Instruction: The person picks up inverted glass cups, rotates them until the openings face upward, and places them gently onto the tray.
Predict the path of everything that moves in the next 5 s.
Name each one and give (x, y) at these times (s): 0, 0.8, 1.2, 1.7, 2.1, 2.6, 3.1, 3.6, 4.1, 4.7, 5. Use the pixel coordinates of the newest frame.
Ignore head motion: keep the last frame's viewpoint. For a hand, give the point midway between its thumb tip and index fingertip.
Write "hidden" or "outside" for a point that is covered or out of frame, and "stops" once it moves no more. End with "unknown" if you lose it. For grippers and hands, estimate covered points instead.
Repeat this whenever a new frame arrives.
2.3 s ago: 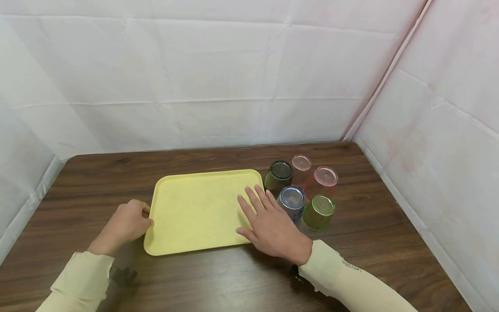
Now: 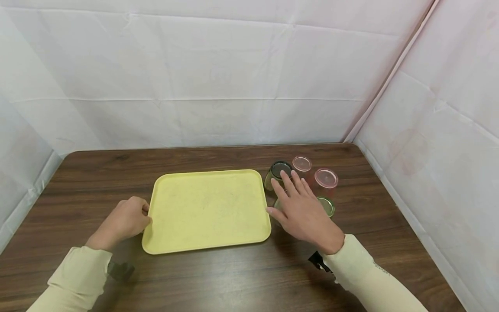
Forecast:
right hand: (264, 192) (274, 192) stops

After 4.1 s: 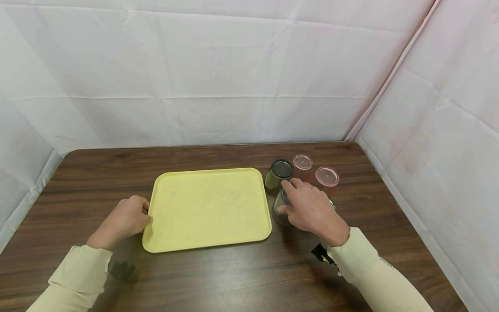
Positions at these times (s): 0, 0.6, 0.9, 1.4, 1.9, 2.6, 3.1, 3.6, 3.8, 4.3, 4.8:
clear blue-tinted glass cup: (283, 204) (282, 204) (282, 204) (279, 203) (277, 202) (273, 202) (269, 201) (266, 200) (265, 200) (262, 198) (257, 198)
right hand: (275, 196) (274, 193) (273, 194) (272, 194) (269, 194) (266, 194) (263, 194) (260, 192) (258, 192) (255, 192) (252, 193)

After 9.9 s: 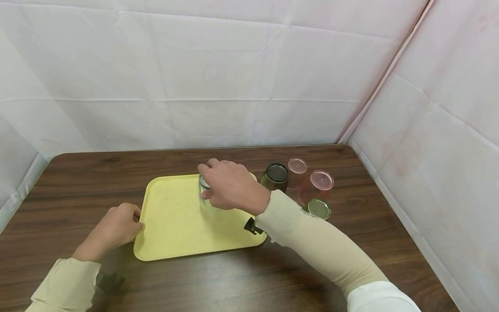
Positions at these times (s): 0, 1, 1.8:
clear blue-tinted glass cup: (205, 189) (198, 187) (193, 185)
right hand: (202, 186) (195, 183) (192, 183)

